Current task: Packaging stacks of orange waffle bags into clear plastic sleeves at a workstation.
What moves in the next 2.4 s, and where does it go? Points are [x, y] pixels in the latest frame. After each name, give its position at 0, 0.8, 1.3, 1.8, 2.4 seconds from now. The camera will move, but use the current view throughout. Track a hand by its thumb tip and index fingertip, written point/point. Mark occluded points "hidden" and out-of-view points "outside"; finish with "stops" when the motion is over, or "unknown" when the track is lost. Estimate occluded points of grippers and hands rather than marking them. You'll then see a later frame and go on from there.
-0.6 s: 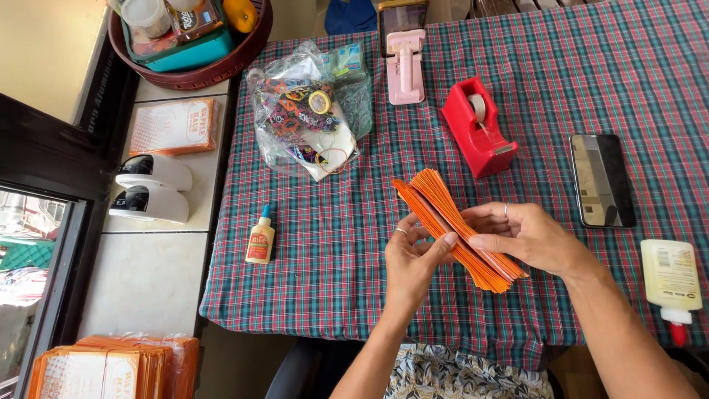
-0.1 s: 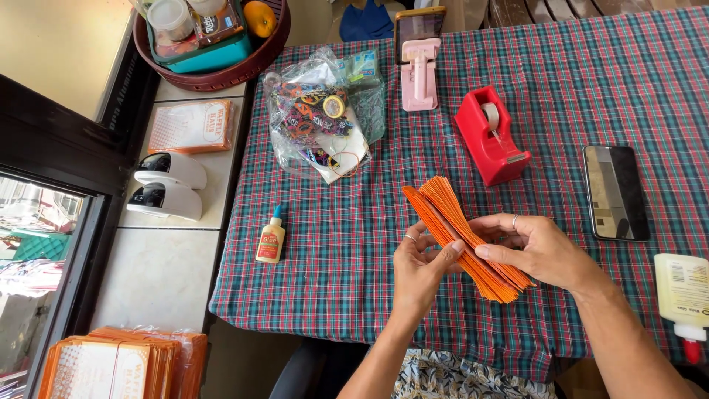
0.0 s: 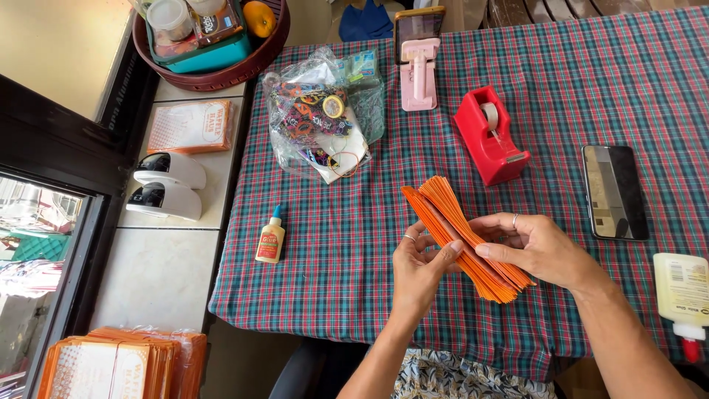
stack of folded orange waffle bags: [465, 239] [451, 257] stops
left hand: [456, 243]/[440, 218] [436, 247]/[421, 229] [424, 254]/[414, 235] [424, 249]/[415, 237] [418, 230]/[415, 246]

